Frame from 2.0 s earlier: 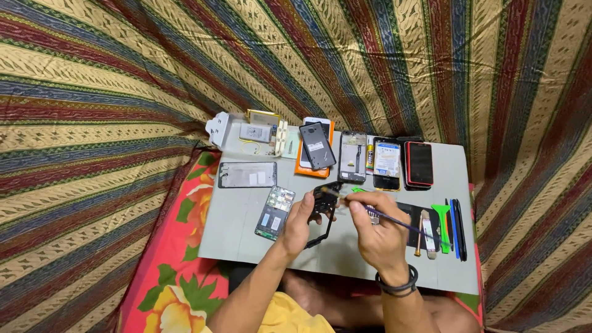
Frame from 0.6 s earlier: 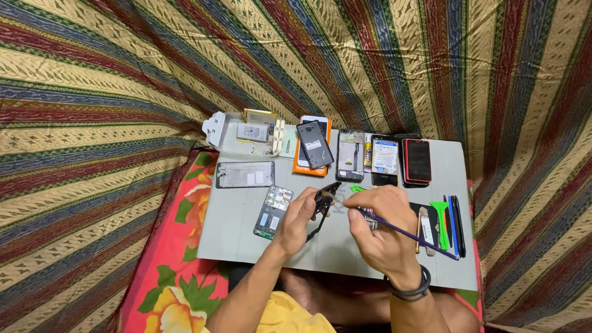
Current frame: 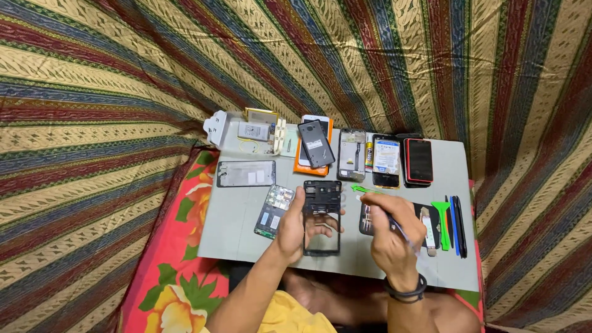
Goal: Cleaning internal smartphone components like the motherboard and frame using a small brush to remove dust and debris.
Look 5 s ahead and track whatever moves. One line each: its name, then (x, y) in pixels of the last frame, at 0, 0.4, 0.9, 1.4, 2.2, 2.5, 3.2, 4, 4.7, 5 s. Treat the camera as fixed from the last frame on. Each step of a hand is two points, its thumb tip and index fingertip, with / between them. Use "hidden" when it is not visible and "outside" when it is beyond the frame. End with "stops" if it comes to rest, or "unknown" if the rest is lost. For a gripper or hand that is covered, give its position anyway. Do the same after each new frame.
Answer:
thin purple-handled brush: (393, 225) (372, 245) (373, 247) (374, 246) (377, 178) (382, 187) (363, 197) (381, 222) (385, 220) (375, 227)
black plastic phone midframe: (322, 218) (329, 215) (344, 209) (341, 206) (357, 154) stops
phone body with exposed green motherboard: (274, 212) (274, 212) (274, 212) (274, 212) (278, 212) (282, 209) (320, 201) (330, 194) (339, 196) (332, 204)
left hand: (297, 188)/(336, 194) (314, 191)/(333, 203) (322, 212)/(320, 192) (324, 213)/(323, 207) (292, 223)/(267, 195) (289, 219)/(267, 193) (320, 214)/(306, 187) (320, 210)/(320, 195) (329, 216)/(329, 201) (332, 207)/(331, 201)
right hand: (375, 209)/(366, 199) (343, 232)/(350, 225) (354, 227)/(358, 224) (355, 229)/(358, 227) (368, 172)/(372, 170) (372, 176)/(376, 172) (337, 194)/(347, 183) (346, 213)/(356, 199) (348, 203)/(360, 195) (341, 212)/(354, 204)

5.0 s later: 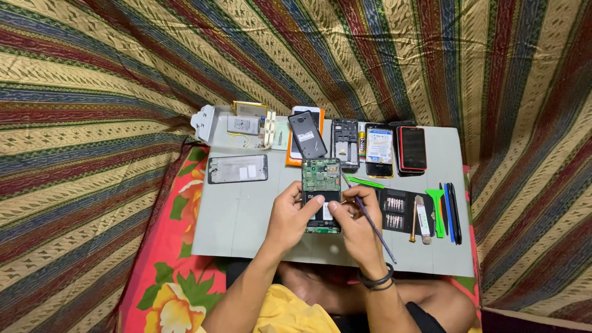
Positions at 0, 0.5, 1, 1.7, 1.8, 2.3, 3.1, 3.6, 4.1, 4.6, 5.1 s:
thin purple-handled brush: (367, 216) (369, 221) (428, 213) (414, 224) (415, 221) (386, 188) (365, 190) (382, 181) (376, 173) (369, 180) (371, 187)
phone body with exposed green motherboard: (322, 195) (323, 198) (319, 204) (320, 206) (320, 206) (323, 212) (325, 214) (316, 213) (309, 211) (310, 213) (317, 217)
left hand: (323, 199)/(322, 192) (319, 203)/(320, 197) (316, 208)/(316, 202) (317, 212)/(314, 208) (317, 212)/(315, 208) (320, 221)/(318, 212) (318, 221)/(320, 211) (314, 220)/(310, 216) (307, 217)/(304, 216) (307, 219)/(307, 215) (312, 219)/(315, 211)
right hand: (332, 204)/(345, 195) (334, 212)/(347, 199) (399, 196)/(388, 188) (379, 202)/(369, 197) (382, 202)/(372, 196) (355, 203)/(356, 197) (346, 199)/(346, 194) (356, 198)/(354, 194) (356, 194)/(349, 190) (350, 189)/(343, 185) (344, 204)/(342, 193)

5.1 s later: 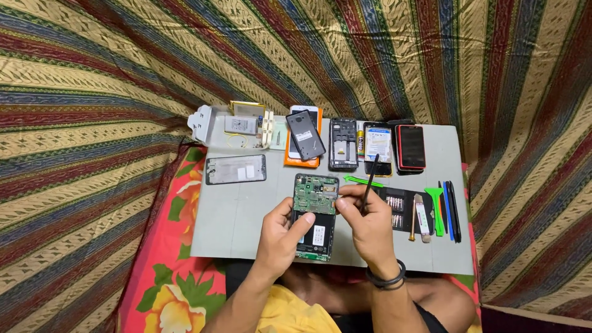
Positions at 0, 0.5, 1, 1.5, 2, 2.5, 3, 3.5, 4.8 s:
thin purple-handled brush: (368, 187) (369, 188) (371, 187) (417, 192) (383, 227) (372, 227) (398, 227) (378, 209) (393, 215)
phone body with exposed green motherboard: (314, 217) (322, 220) (323, 220) (319, 212) (314, 204) (313, 203) (315, 198) (338, 186) (359, 187)
left hand: (310, 220)/(312, 211) (320, 225)/(316, 222) (321, 223)/(318, 221) (318, 217)/(314, 209) (316, 209)/(315, 186) (314, 208)/(314, 185) (315, 207)/(313, 185) (318, 186)/(314, 173) (324, 240)/(310, 203)
right hand: (341, 204)/(338, 193) (349, 198)/(346, 199) (350, 203)/(347, 200) (403, 192)/(376, 192) (354, 206)/(346, 200) (343, 208)/(335, 204) (374, 205)/(364, 191) (354, 201)/(358, 193) (376, 198)/(378, 193)

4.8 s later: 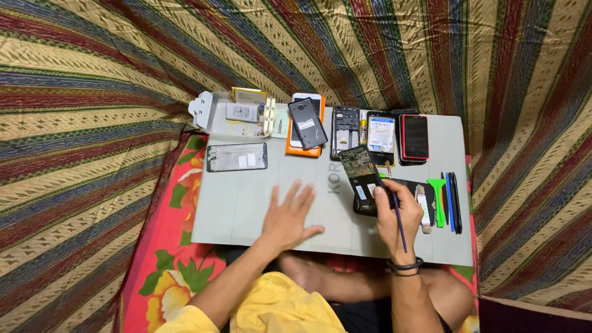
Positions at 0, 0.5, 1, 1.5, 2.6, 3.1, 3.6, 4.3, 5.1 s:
thin purple-handled brush: (396, 207) (399, 207) (397, 205) (402, 205) (388, 216) (405, 203) (407, 226) (388, 234) (389, 234)
phone body with exposed green motherboard: (363, 178) (367, 177) (364, 173) (368, 178) (343, 192) (347, 194) (325, 174) (320, 168) (321, 165)
left hand: (325, 230)/(313, 194) (322, 212)/(303, 181) (349, 222)/(334, 189) (328, 192)/(311, 169) (322, 187)/(326, 144) (322, 190)/(325, 185) (315, 189)/(318, 183) stops
right hand: (379, 190)/(381, 184) (381, 188)/(382, 183) (379, 184)/(381, 179) (382, 188)/(385, 182) (359, 200)/(346, 189) (381, 178)/(368, 169) (375, 210)/(370, 201) (355, 211)/(353, 202) (348, 220)/(341, 214)

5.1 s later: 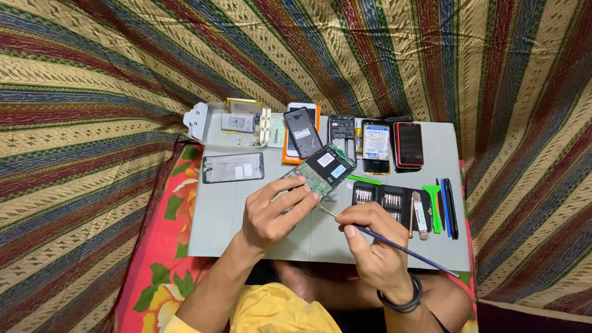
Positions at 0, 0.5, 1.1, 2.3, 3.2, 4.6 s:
thin purple-handled brush: (387, 240) (394, 231) (398, 233) (400, 228) (387, 195) (418, 199)
phone body with exposed green motherboard: (318, 174) (319, 174) (321, 174) (323, 173) (343, 183) (379, 175)
left hand: (310, 199)/(315, 195) (311, 200)/(316, 197) (311, 201)/(316, 198) (311, 199)/(317, 197) (317, 188)/(319, 175) (317, 201)/(323, 189)
right hand: (347, 228)/(340, 222) (359, 216)/(353, 208) (362, 216)/(355, 207) (367, 211)/(362, 202) (367, 189)/(376, 166) (400, 191)/(420, 170)

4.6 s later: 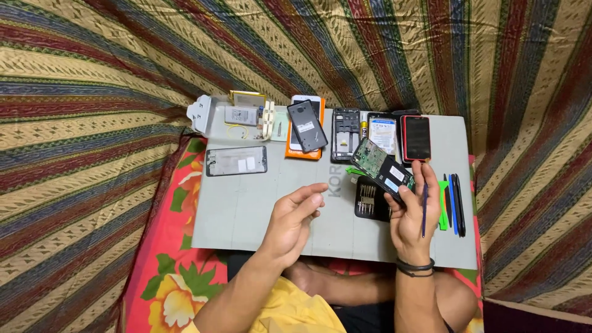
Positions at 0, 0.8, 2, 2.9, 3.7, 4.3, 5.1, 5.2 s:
thin purple-handled brush: (425, 196) (424, 199) (421, 200) (396, 201) (404, 239) (389, 247) (376, 231) (380, 227)
phone body with exposed green motherboard: (384, 171) (373, 170) (374, 173) (339, 179) (320, 180) (317, 176) (301, 173) (299, 173)
left hand: (320, 198)/(326, 185) (295, 183)/(294, 181) (321, 242)/(311, 204) (310, 197)/(282, 150) (320, 208)/(294, 152) (320, 204)/(292, 153) (307, 200)/(275, 154) (304, 199)/(272, 154)
right hand: (406, 189)/(427, 167) (400, 188)/(426, 162) (399, 191)/(424, 167) (370, 196)/(388, 162) (383, 224)/(377, 213) (357, 226)/(354, 216) (348, 216)/(343, 207) (357, 211)/(353, 204)

